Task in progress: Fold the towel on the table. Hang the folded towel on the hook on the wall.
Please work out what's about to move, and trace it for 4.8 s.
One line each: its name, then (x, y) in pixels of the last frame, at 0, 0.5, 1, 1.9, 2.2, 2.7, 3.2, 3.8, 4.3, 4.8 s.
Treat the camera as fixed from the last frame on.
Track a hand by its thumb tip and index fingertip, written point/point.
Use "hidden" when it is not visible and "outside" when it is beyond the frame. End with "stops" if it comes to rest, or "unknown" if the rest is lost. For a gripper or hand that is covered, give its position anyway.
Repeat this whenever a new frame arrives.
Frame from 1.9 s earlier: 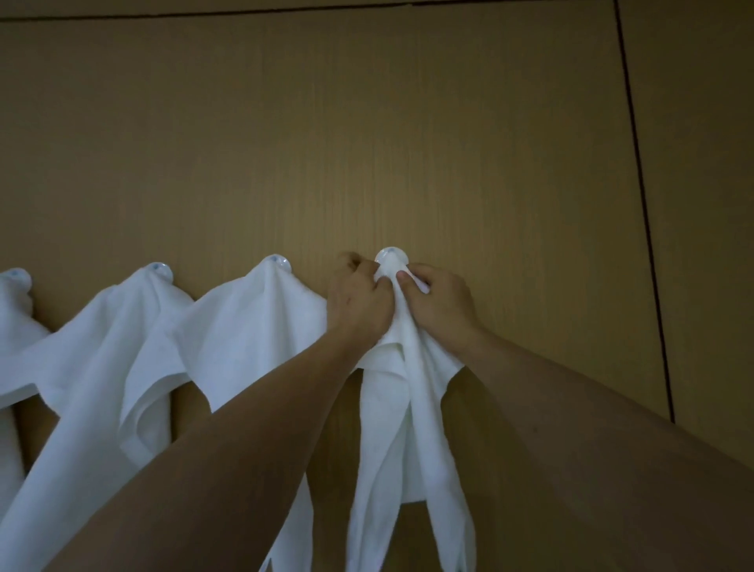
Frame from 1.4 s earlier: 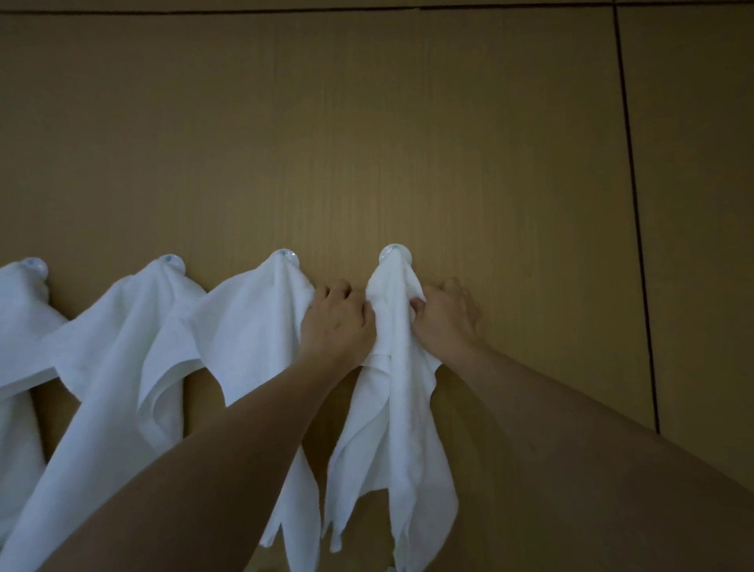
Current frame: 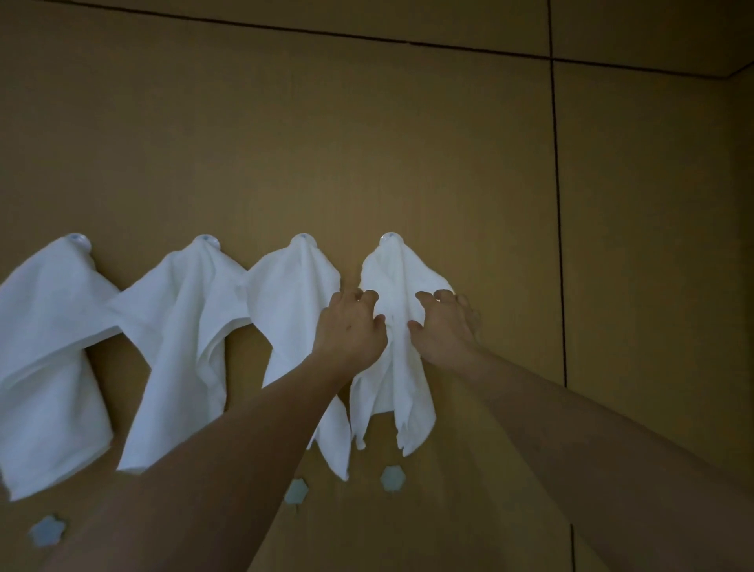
left hand: (379, 310)/(373, 293) (476, 396)/(468, 366) outside unknown
right hand: (412, 316)/(421, 291) (496, 414)/(504, 372) outside unknown

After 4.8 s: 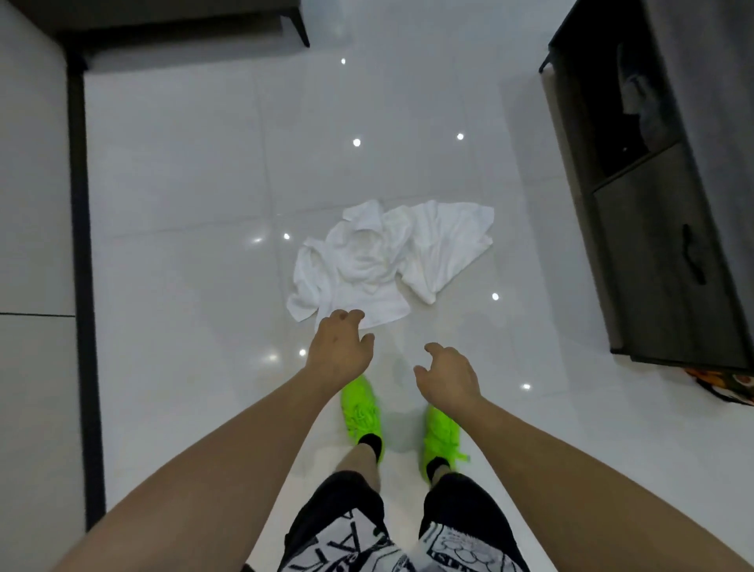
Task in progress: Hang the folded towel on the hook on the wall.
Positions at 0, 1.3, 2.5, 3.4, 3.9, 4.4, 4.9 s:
white hand towel: (360, 267) (363, 275) (368, 256) (419, 50) outside outside hidden
left hand: (368, 333)/(358, 312) (379, 312)/(372, 309) (354, 266)/(344, 259) outside unknown
right hand: (419, 366)/(429, 349) (398, 306)/(407, 306) (387, 252)/(386, 249) outside unknown

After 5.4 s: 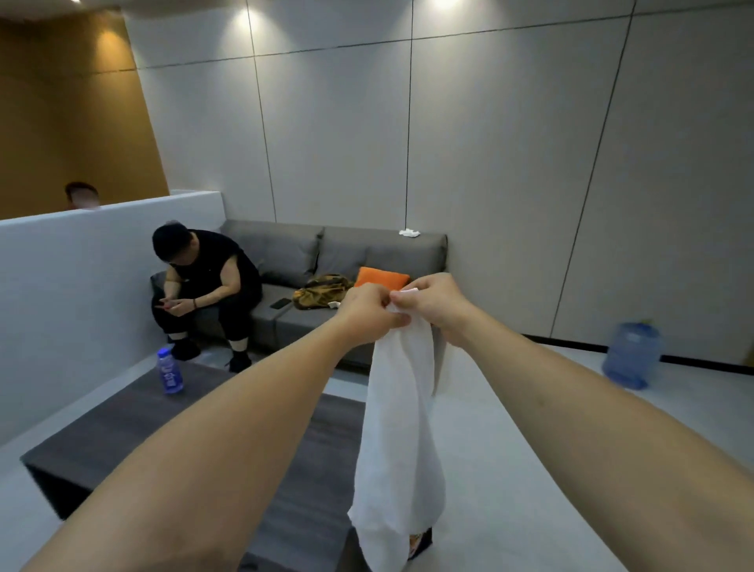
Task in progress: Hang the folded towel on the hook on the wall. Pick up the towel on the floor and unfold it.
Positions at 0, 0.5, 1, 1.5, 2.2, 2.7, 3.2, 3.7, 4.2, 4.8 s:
white hand towel: (398, 427) (408, 353) (402, 307) (384, 311) (308, 343) (266, 364) (216, 265) (222, 288) (264, 391) (325, 422)
left hand: (408, 318)/(399, 315) (397, 251)/(393, 256) (358, 235)/(360, 241) (282, 251)/(287, 259) (214, 295)/(207, 316) (243, 349)/(220, 366) (143, 248)/(129, 243) (172, 300)/(166, 290) (254, 445)/(256, 443) (310, 473)/(308, 478)
right hand: (388, 298)/(393, 304) (400, 290)/(401, 288) (367, 265)/(363, 269) (348, 308)/(345, 306) (272, 315)/(280, 311) (265, 339)/(260, 338) (185, 234)/(189, 235) (240, 288)/(237, 291) (315, 380)/(308, 387) (354, 394)/(362, 395)

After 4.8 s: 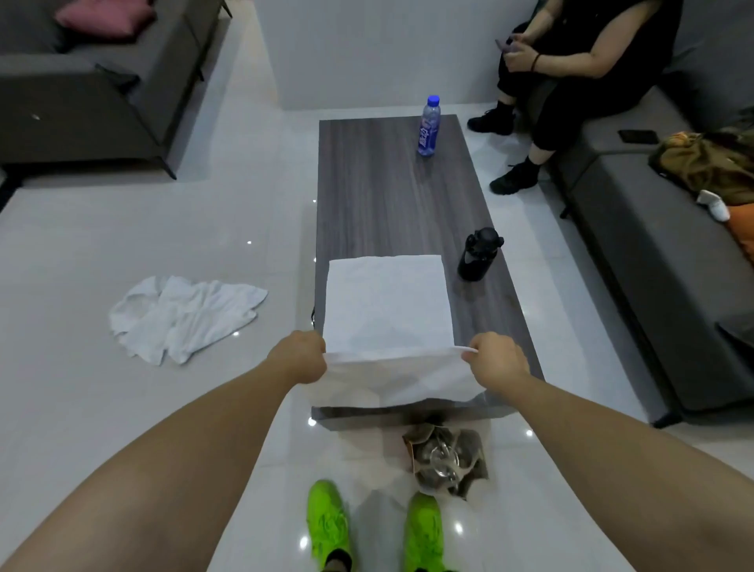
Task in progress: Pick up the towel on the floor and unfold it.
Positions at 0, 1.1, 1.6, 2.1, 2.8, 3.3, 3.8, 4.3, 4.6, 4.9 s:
white hand towel: (391, 336) (381, 287) (386, 298) (386, 306) stops
left hand: (315, 359)/(317, 358) (326, 250)/(323, 255) (335, 251)/(335, 255) (334, 255)/(333, 251) (373, 273)/(360, 255) (373, 279)/(362, 264) (377, 360)/(370, 344) (385, 412)/(385, 404) (375, 385)/(378, 376) (380, 375)/(377, 367)
right hand: (468, 351)/(476, 364) (445, 252)/(446, 259) (437, 251)/(438, 253) (435, 258)/(444, 248) (401, 265)/(414, 254) (398, 276)/(409, 261) (394, 368)/(392, 352) (403, 394)/(401, 373) (403, 379)/(397, 363) (402, 371)/(396, 363)

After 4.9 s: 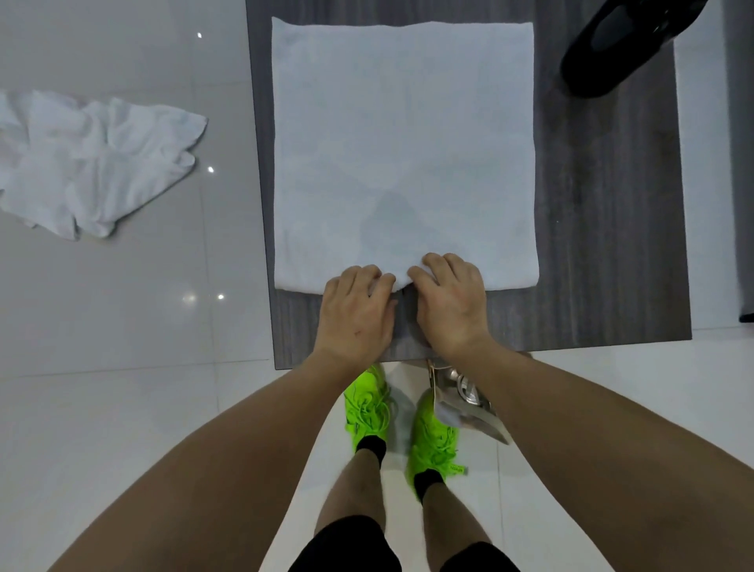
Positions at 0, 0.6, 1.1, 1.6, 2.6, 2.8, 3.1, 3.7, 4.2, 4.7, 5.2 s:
white hand towel: (404, 156) (413, 203) (441, 214) (707, 108) hidden hidden hidden hidden hidden hidden hidden
left hand: (388, 299)/(384, 283) (381, 308)/(379, 309) (381, 259)/(376, 220) unknown
right hand: (429, 286)/(419, 273) (416, 312)/(421, 301) (462, 261)/(463, 245) unknown

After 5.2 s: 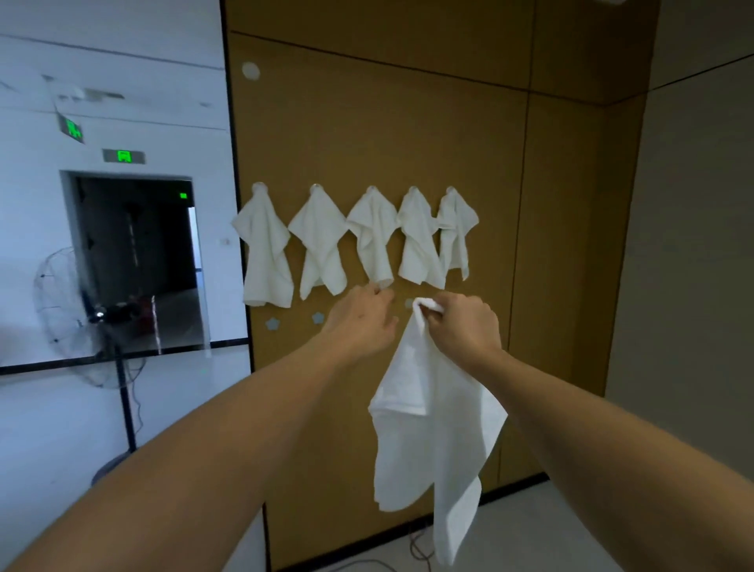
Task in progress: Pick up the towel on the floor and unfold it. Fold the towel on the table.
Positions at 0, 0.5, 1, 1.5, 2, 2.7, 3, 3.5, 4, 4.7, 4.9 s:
white hand towel: (436, 425) (346, 404) (307, 384) (303, 366) (303, 364) (275, 354) (277, 360) (280, 370) stops
left hand: (394, 310)/(390, 293) (317, 319)/(316, 315) (283, 325)/(281, 326) (303, 328)/(295, 318) (292, 332)/(287, 328) (261, 321)/(260, 322) (263, 330)/(260, 331) (268, 336)/(269, 336) (269, 345)/(269, 344) stops
right hand: (427, 307)/(434, 320) (345, 315)/(350, 327) (302, 317)/(307, 325) (296, 314)/(300, 322) (286, 325)/(289, 330) (279, 321)/(287, 328) (281, 329)/(289, 333) (280, 338)/(283, 342) (275, 343)/(279, 342) (277, 348)/(278, 353) (277, 348)/(280, 351)

